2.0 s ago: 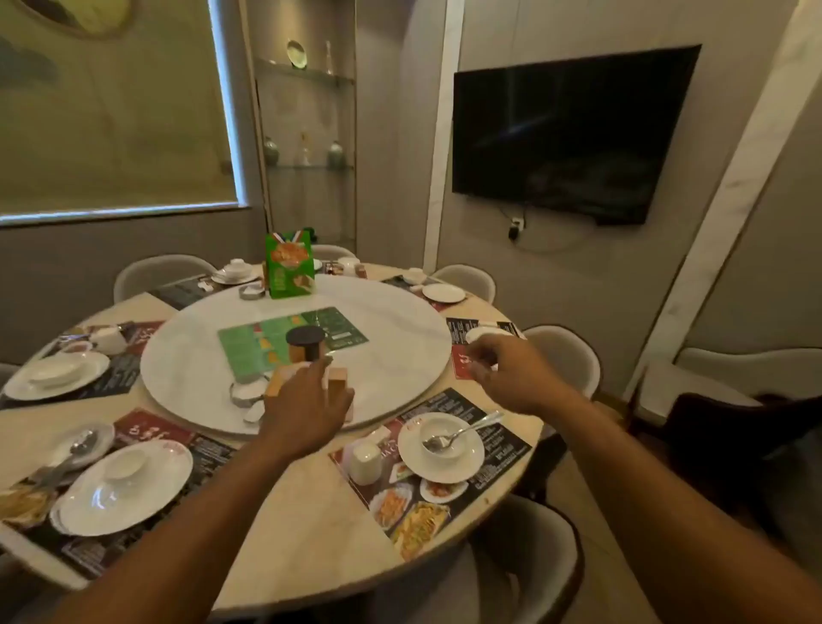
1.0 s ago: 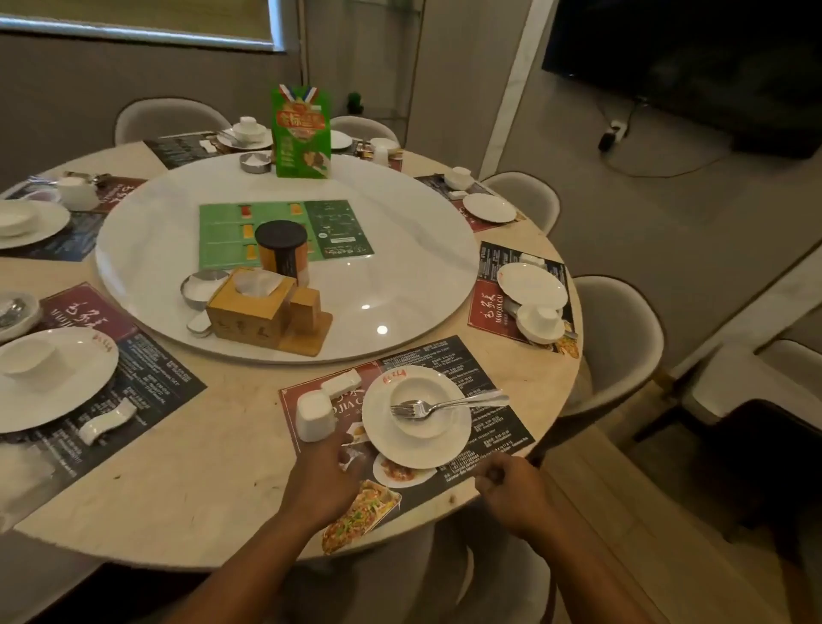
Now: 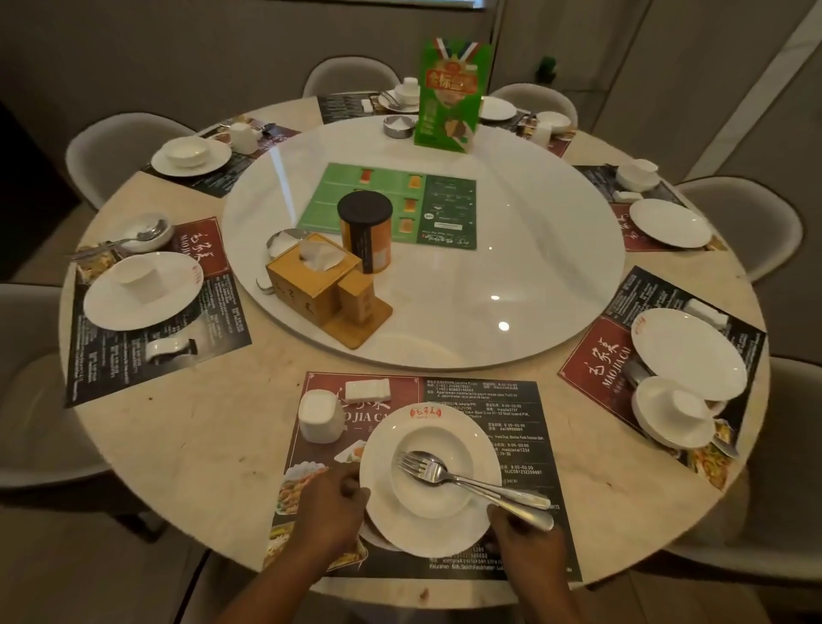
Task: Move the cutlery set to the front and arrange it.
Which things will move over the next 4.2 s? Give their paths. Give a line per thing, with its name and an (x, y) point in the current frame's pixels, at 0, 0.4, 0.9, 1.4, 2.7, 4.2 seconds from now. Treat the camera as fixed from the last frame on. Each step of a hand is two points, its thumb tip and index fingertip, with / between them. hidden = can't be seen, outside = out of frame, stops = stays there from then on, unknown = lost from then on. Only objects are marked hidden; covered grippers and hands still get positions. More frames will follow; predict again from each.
white squarish cup: (321, 416) (321, 416) (321, 416) (319, 415) (321, 414) (523, 404)
white chopstick rest: (367, 390) (367, 390) (367, 390) (356, 391) (459, 387) (465, 389)
left hand: (366, 486)/(370, 466) (366, 494)/(370, 471) (319, 464)/(326, 457) (325, 434)/(284, 389) (342, 435)/(314, 390) (404, 406)/(396, 377)
right hand: (492, 514)/(493, 511) (496, 517)/(498, 510) (507, 424)/(502, 416) (377, 402)/(361, 381) (468, 398)/(456, 369) (519, 422)/(518, 370)

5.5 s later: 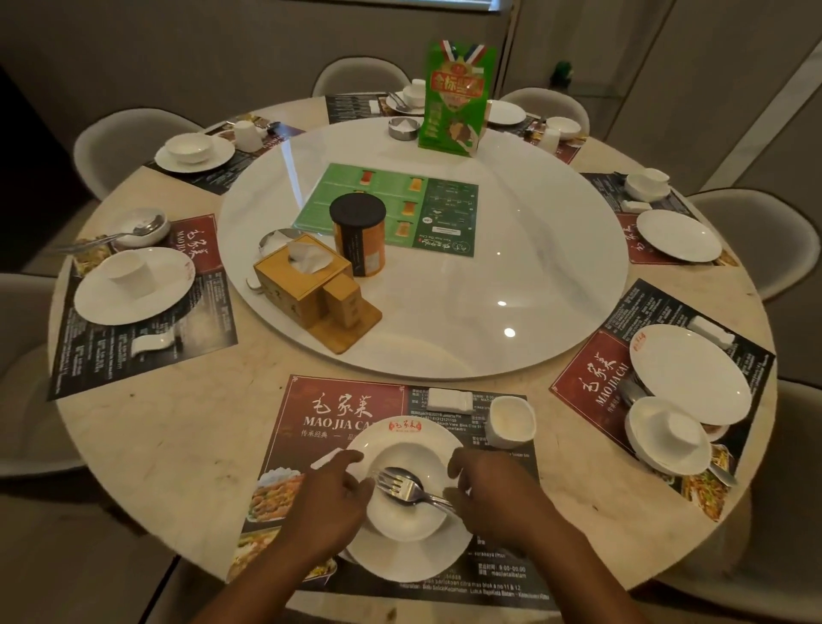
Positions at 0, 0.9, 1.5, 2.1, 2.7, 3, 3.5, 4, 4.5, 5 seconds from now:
small white bowl: (407, 491) (370, 456) (308, 405) (310, 397) stops
metal spoon: (430, 498) (453, 447) (423, 484) (417, 486) (406, 479) (391, 513) (379, 507) (378, 501) stops
metal fork: (424, 498) (454, 451) (421, 480) (416, 482) (407, 476) (428, 495) stops
left hand: (372, 475)/(367, 450) (336, 465)/(333, 432) (279, 419)/(269, 398) (275, 406)/(260, 399) (413, 493)/(409, 485) (392, 501)/(392, 485) (380, 492)/(386, 479) (389, 477)/(389, 457) (383, 481)/(382, 464) (380, 481)/(376, 463)
right hand: (443, 487)/(444, 469) (463, 479)/(463, 463) (420, 521)/(424, 498) (416, 518)/(417, 498) (410, 515)/(405, 508) (429, 514)/(424, 508) (426, 509)/(422, 495) (423, 489)/(427, 491) stops

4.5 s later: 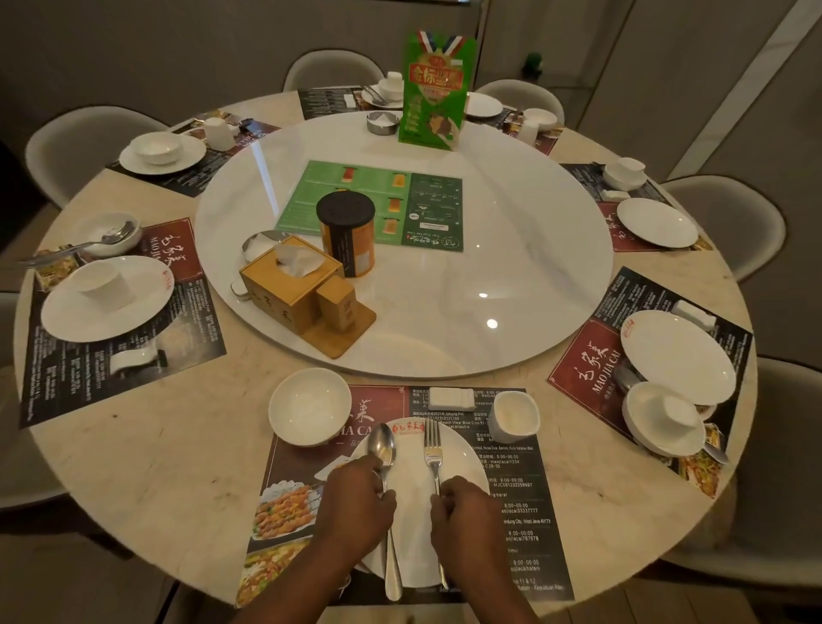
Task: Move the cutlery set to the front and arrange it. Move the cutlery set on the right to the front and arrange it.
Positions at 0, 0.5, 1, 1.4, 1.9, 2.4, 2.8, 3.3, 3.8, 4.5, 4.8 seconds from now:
metal spoon: (387, 507) (387, 509) (387, 511) (387, 497) (386, 499) (386, 498) (385, 497) (385, 497) (403, 466) stops
left hand: (392, 487)/(389, 469) (390, 487)/(384, 469) (348, 515)/(354, 484) (345, 504)/(347, 497) (343, 504)/(349, 504) (398, 505)/(375, 484) (361, 498)/(348, 474) (345, 500)/(341, 498) (407, 491)/(413, 465) (699, 436)/(689, 411) (671, 395)/(654, 376)
right hand: (434, 490)/(436, 499) (434, 489)/(436, 495) (478, 512)/(484, 472) (476, 505)/(484, 466) (449, 507)/(465, 506) (429, 518)/(442, 528) (468, 506)/(484, 485) (485, 510)/(487, 485) (536, 534)/(529, 519) (811, 462)/(799, 451) (777, 403)/(769, 398)

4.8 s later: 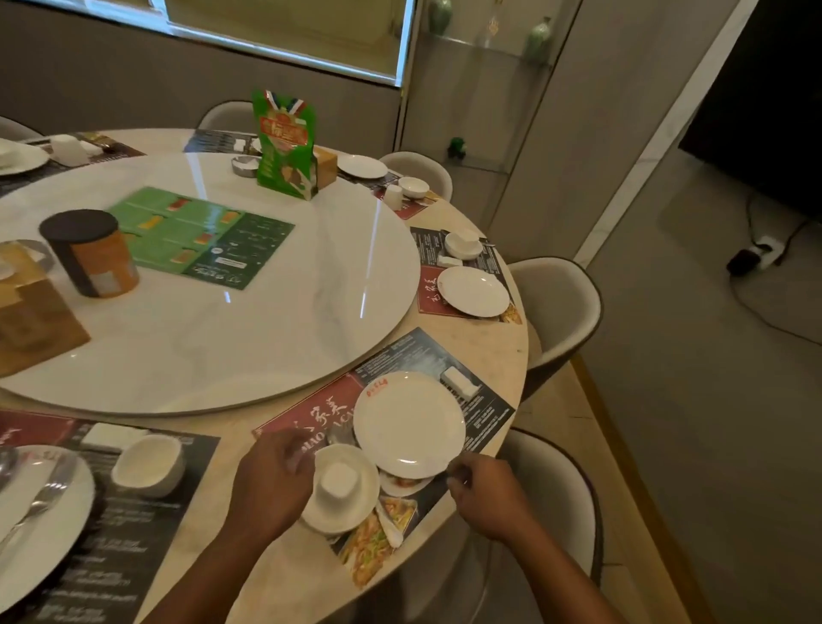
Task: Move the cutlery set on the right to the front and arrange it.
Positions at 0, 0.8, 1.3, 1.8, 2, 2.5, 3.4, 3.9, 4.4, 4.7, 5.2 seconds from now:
small white bowl: (337, 490) (337, 490) (337, 490) (337, 490) (337, 490) (341, 489) (373, 452) (373, 452) (373, 452) (373, 452) (351, 477)
white squarish cup: (338, 484) (338, 484) (338, 484) (338, 484) (338, 484) (344, 479) (415, 367) (435, 333) stops
white chopstick rest: (460, 382) (447, 369) (393, 355) stops
left hand: (313, 455)/(309, 433) (374, 405)/(359, 388) (366, 413)/(353, 401) (353, 426)/(335, 409) (344, 427)/(324, 412) (291, 499)/(288, 478) (420, 346)/(382, 349) (376, 386)/(348, 373) (356, 412)/(324, 404) (344, 426)/(308, 420) (326, 493)/(295, 489)
right hand: (448, 479)/(446, 472) (449, 378)/(445, 361) (402, 356)/(386, 343) (402, 356)/(386, 343) (402, 359)/(386, 344) (365, 480)/(327, 448) (422, 384)/(409, 339) (438, 346)/(430, 317) (436, 352)/(426, 322) (436, 354)/(425, 320) (384, 421)/(373, 414)

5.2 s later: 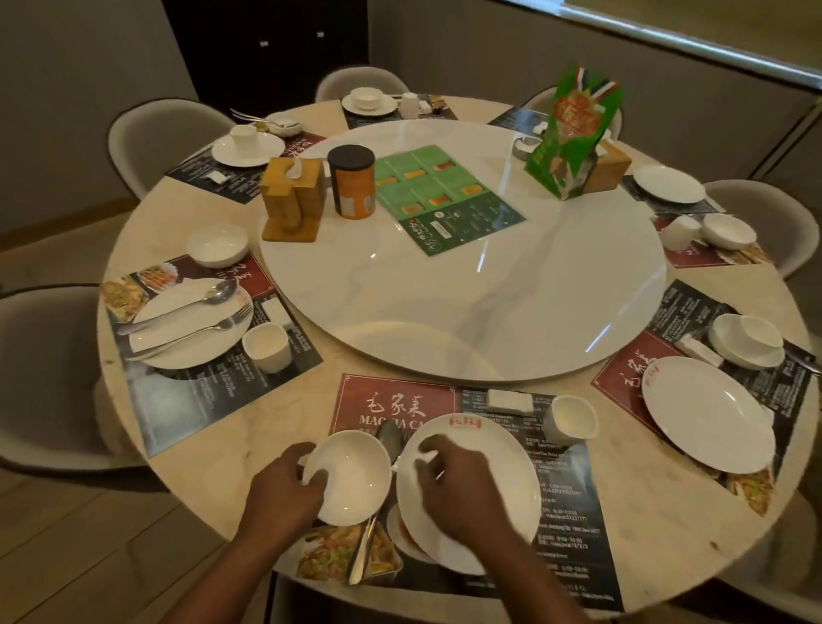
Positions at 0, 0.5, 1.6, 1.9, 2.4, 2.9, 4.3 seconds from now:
small white bowl: (347, 477) (333, 449) (355, 392) stops
metal spoon: (378, 504) (378, 504) (370, 477) (364, 484) (413, 497) (443, 493) (454, 486)
metal fork: (372, 518) (372, 518) (372, 518) (372, 518) (379, 503) (384, 486) (489, 484)
left hand: (325, 470)/(314, 443) (302, 454)/(304, 424) (320, 455)/(332, 451) (321, 469)/(331, 460) (368, 495)/(368, 485) (393, 489)/(384, 503) (494, 501)/(495, 495)
right hand: (417, 458)/(418, 442) (417, 434)/(416, 425) (367, 489)/(377, 474) (361, 486)/(370, 483) (418, 479)/(415, 493) (444, 480)/(447, 483) (487, 471)/(487, 468)

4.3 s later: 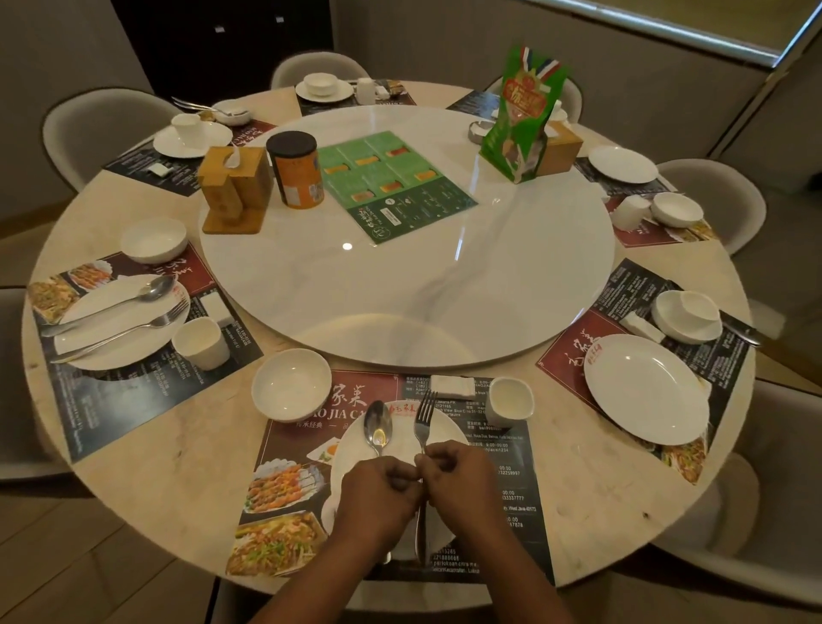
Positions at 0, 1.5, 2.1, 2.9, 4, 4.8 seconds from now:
left hand: (423, 486)/(423, 480) (341, 473)/(333, 449) (335, 480)/(338, 475) (290, 409)/(260, 391) (343, 467)/(336, 459) (388, 506)/(346, 458)
right hand: (419, 457)/(421, 453) (466, 477)/(472, 466) (468, 485)/(467, 457) (468, 489)/(465, 458) (482, 427)/(521, 398) (446, 496)/(470, 473)

